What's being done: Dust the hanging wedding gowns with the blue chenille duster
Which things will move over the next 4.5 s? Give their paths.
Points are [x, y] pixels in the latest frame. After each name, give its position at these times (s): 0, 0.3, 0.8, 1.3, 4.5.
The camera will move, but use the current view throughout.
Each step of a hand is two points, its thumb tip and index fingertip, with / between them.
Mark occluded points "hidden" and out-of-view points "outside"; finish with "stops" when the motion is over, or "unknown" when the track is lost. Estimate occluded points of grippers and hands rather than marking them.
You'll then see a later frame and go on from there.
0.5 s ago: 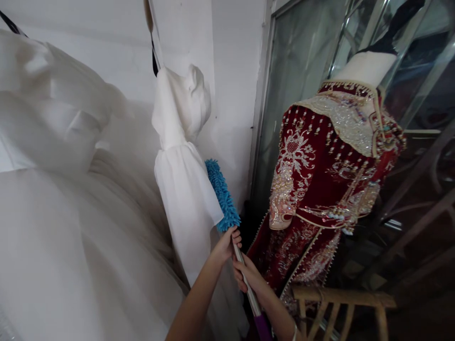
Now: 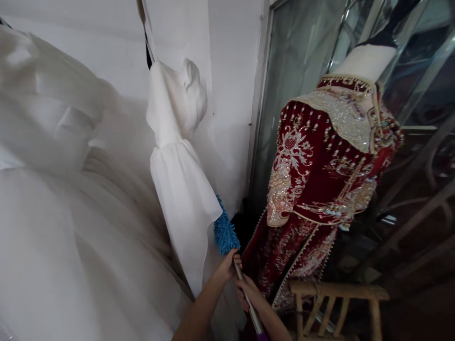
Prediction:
blue chenille duster: [227, 237] [231, 238] [225, 193] [167, 213] [136, 251]
left hand: [240, 248]/[235, 255] [245, 252]/[242, 259] [250, 219]/[241, 235] [190, 226]/[182, 247] [163, 270]/[153, 293]

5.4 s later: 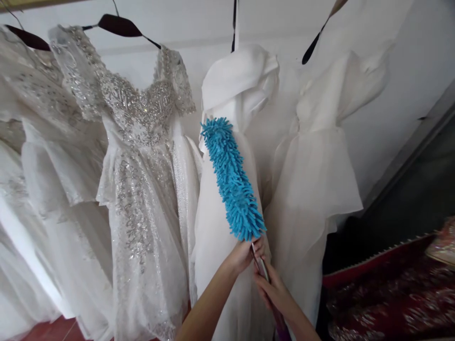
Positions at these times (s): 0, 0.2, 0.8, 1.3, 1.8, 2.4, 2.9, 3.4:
blue chenille duster: [239, 201] [225, 206] [212, 231] [207, 219] [211, 207] [205, 231] [195, 234] [184, 212]
left hand: [263, 228]/[254, 248] [244, 232]/[236, 249] [228, 248]/[219, 261] [225, 229]/[216, 243] [226, 217]/[219, 230] [219, 247]/[209, 257] [205, 253]/[193, 263] [195, 229]/[184, 240]
right hand: [250, 273]/[248, 261] [233, 274]/[233, 265] [217, 287]/[218, 277] [217, 267]/[223, 268] [216, 252]/[222, 252] [203, 280]/[209, 282] [186, 287]/[192, 290] [174, 262]/[183, 266]

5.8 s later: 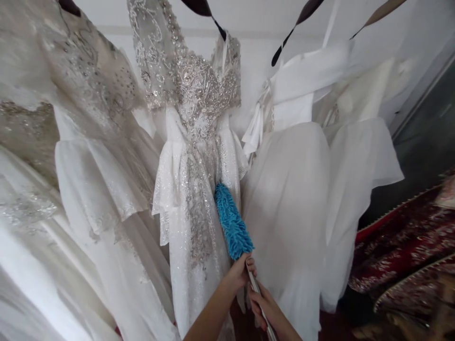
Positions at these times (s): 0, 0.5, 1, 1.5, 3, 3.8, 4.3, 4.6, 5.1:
blue chenille duster: [237, 235] [244, 215] [233, 235] [228, 239] [224, 236] [208, 231] [204, 253] [202, 250] [173, 221]
left hand: [252, 252]/[247, 261] [264, 234]/[257, 245] [249, 254]/[243, 264] [243, 260]/[233, 267] [239, 251]/[229, 259] [219, 250]/[209, 256] [212, 274]/[203, 277] [209, 275]/[200, 277] [170, 267]/[165, 271]
right hand: [246, 286]/[242, 283] [259, 273]/[259, 275] [243, 289]/[244, 292] [223, 294]/[225, 295] [220, 290]/[223, 291] [194, 280]/[201, 282] [186, 299]/[193, 304] [181, 301]/[189, 306] [152, 301]/[161, 303]

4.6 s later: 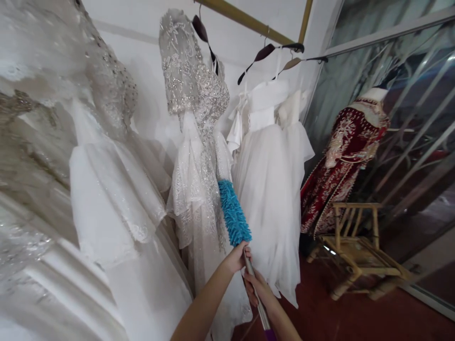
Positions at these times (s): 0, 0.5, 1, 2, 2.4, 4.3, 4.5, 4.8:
blue chenille duster: [237, 227] [228, 200] [202, 225] [198, 233] [191, 211] [148, 261] [139, 271] [130, 298]
left hand: [250, 242]/[245, 247] [249, 228]/[241, 237] [226, 239]/[221, 252] [222, 245]/[218, 263] [220, 234]/[216, 254] [185, 277]/[186, 297] [176, 288]/[177, 309] [161, 322]/outside
right hand: [242, 269]/[244, 274] [238, 266]/[241, 268] [228, 281]/[221, 268] [225, 295]/[220, 289] [220, 283]/[212, 268] [196, 327]/[187, 305] [187, 338]/[179, 314] outside

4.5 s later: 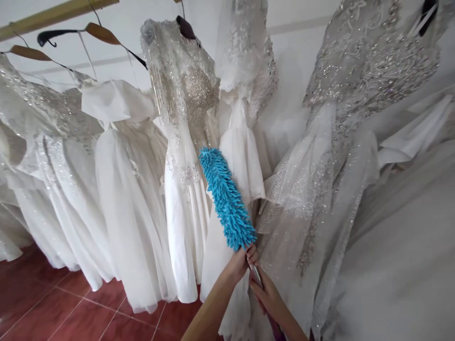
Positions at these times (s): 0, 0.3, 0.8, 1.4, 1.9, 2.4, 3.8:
blue chenille duster: [233, 214] [222, 226] [212, 231] [211, 206] [179, 215] [178, 233] [175, 222]
left hand: [254, 240]/[247, 254] [235, 252]/[228, 265] [218, 259]/[212, 271] [208, 240]/[202, 252] [193, 229]/[190, 242] [192, 244]/[193, 256] [179, 241]/[179, 254]
right hand: [247, 276]/[245, 261] [226, 286]/[229, 271] [208, 294]/[213, 280] [204, 272]/[215, 260] [200, 265]/[199, 255] [204, 280]/[198, 270] [179, 273]/[185, 260]

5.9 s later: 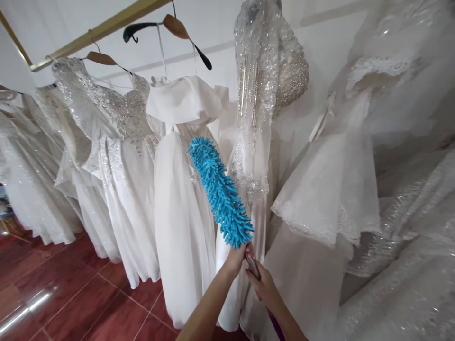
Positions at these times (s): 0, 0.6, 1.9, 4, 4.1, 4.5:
blue chenille duster: [229, 208] [211, 209] [206, 205] [193, 189] [189, 181] [163, 187]
left hand: [251, 237]/[245, 250] [221, 225]/[214, 234] [213, 219]/[208, 223] [184, 216]/[179, 219] [175, 214]/[170, 219] [150, 206]/[155, 216]
right hand: [240, 264]/[239, 254] [201, 250]/[208, 257] [189, 234]/[196, 243] [165, 226]/[170, 234] [163, 227]/[167, 232] [161, 232]/[169, 229]

